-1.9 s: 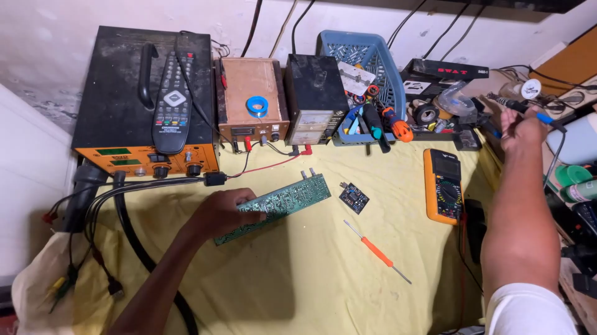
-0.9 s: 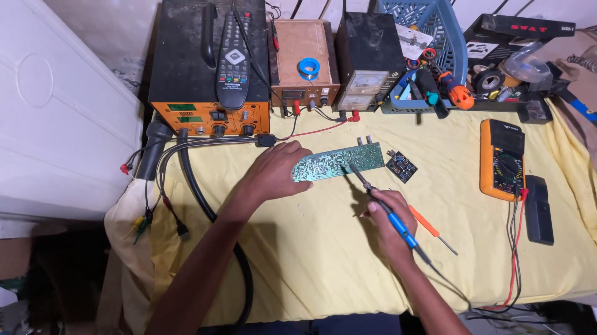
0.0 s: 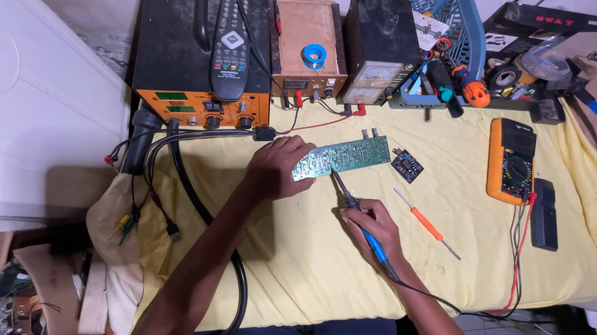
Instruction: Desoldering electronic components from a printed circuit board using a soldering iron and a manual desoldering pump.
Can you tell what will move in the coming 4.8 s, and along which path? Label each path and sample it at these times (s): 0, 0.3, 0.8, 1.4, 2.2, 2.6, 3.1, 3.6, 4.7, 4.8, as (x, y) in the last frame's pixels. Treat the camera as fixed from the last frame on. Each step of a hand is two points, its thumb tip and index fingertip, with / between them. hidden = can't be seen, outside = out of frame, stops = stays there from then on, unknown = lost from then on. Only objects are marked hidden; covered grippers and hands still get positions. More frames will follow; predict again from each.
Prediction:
blue-handled soldering iron: (365, 226) (364, 223) (362, 222) (362, 222) (363, 217) (363, 216) (363, 216) (372, 211) stops
right hand: (349, 216)/(342, 211) (350, 216)/(343, 212) (346, 214)/(340, 209) (346, 214)/(339, 209) (345, 210)/(342, 202) (346, 210)/(343, 202) (345, 210)/(344, 200) (353, 209)/(354, 199) stops

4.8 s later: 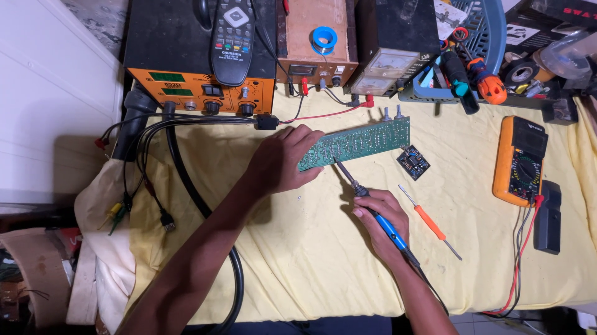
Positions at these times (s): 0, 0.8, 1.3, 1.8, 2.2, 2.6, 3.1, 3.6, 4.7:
long green circuit board: (347, 144) (350, 144) (350, 143) (351, 139) (355, 123) (346, 97) (339, 92) (349, 106) (356, 145)
blue-handled soldering iron: (375, 211) (376, 213) (381, 214) (387, 215) (416, 216) (417, 215) (413, 213) (410, 216) (369, 222)
left hand: (316, 168)/(322, 137) (318, 167)/(322, 137) (318, 167)/(322, 137) (319, 165)/(324, 128) (318, 159)/(327, 134) (313, 147)/(319, 121) (305, 140)/(311, 115) (316, 150)/(314, 131) (324, 165)/(328, 147)
right hand: (356, 208)/(357, 199) (357, 209)/(357, 200) (362, 208)/(362, 198) (367, 210)/(370, 198) (401, 220)/(408, 200) (400, 213)/(411, 196) (396, 210)/(404, 194) (392, 213)/(400, 196) (351, 212)/(348, 203)

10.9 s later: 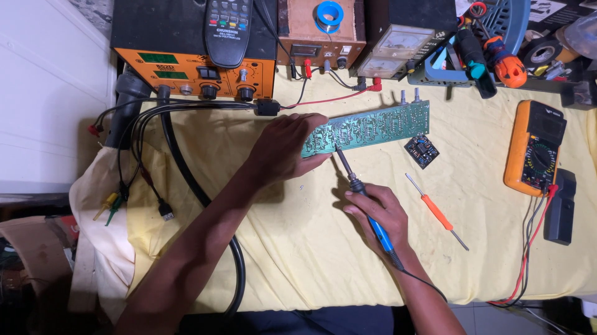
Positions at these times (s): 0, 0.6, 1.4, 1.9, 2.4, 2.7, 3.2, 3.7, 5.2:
blue-handled soldering iron: (368, 211) (372, 209) (370, 209) (368, 212) (367, 211) (367, 211) (367, 212) (366, 213) (410, 199)
right hand: (347, 204)/(344, 193) (353, 202)/(353, 192) (350, 202)/(348, 193) (347, 203)/(343, 195) (346, 202)/(343, 193) (347, 203)/(343, 194) (347, 204)/(343, 196) (347, 204)/(342, 196) (397, 194)/(402, 180)

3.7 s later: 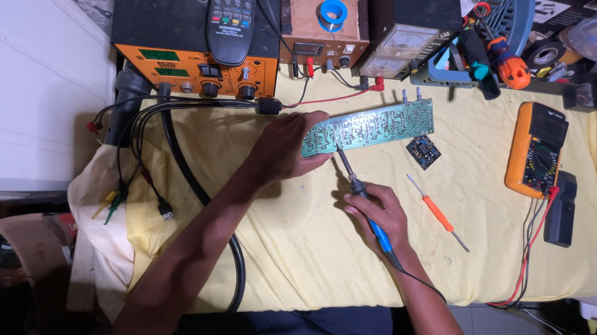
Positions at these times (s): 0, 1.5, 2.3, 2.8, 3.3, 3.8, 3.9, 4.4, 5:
long green circuit board: (363, 128) (358, 137) (357, 141) (358, 141) (357, 140) (356, 141) stops
blue-handled soldering iron: (368, 213) (412, 200) (406, 172) (404, 169) (402, 167) stops
right hand: (348, 204)/(344, 196) (399, 194)/(404, 181) (399, 159)/(398, 164) (392, 158)/(392, 159) (390, 157)/(390, 158) (389, 156)/(388, 156) (388, 155)/(388, 156) (388, 154)/(388, 155) (397, 154)/(396, 156)

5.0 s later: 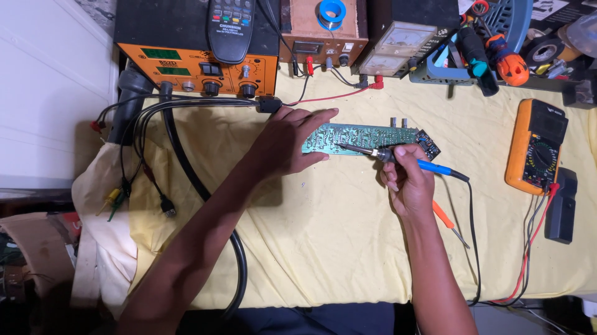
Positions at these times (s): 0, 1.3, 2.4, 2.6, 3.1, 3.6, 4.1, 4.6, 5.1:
blue-handled soldering iron: (407, 161) (491, 178) (409, 177) (410, 175) (401, 177) stops
blue solder wire spool: (331, 13) (366, 18) (302, 153) (303, 152) (309, 151) (311, 146) stops
left hand: (326, 158)/(337, 112) (371, 29)/(359, 10) (315, 152)/(315, 141) (316, 150)/(315, 149) (320, 148)/(312, 155) (324, 147)/(316, 152) stops
right hand: (398, 151)/(397, 153) (495, 165)/(494, 159) (400, 171)/(400, 164) (400, 171)/(400, 164) (388, 171)/(390, 164) stops

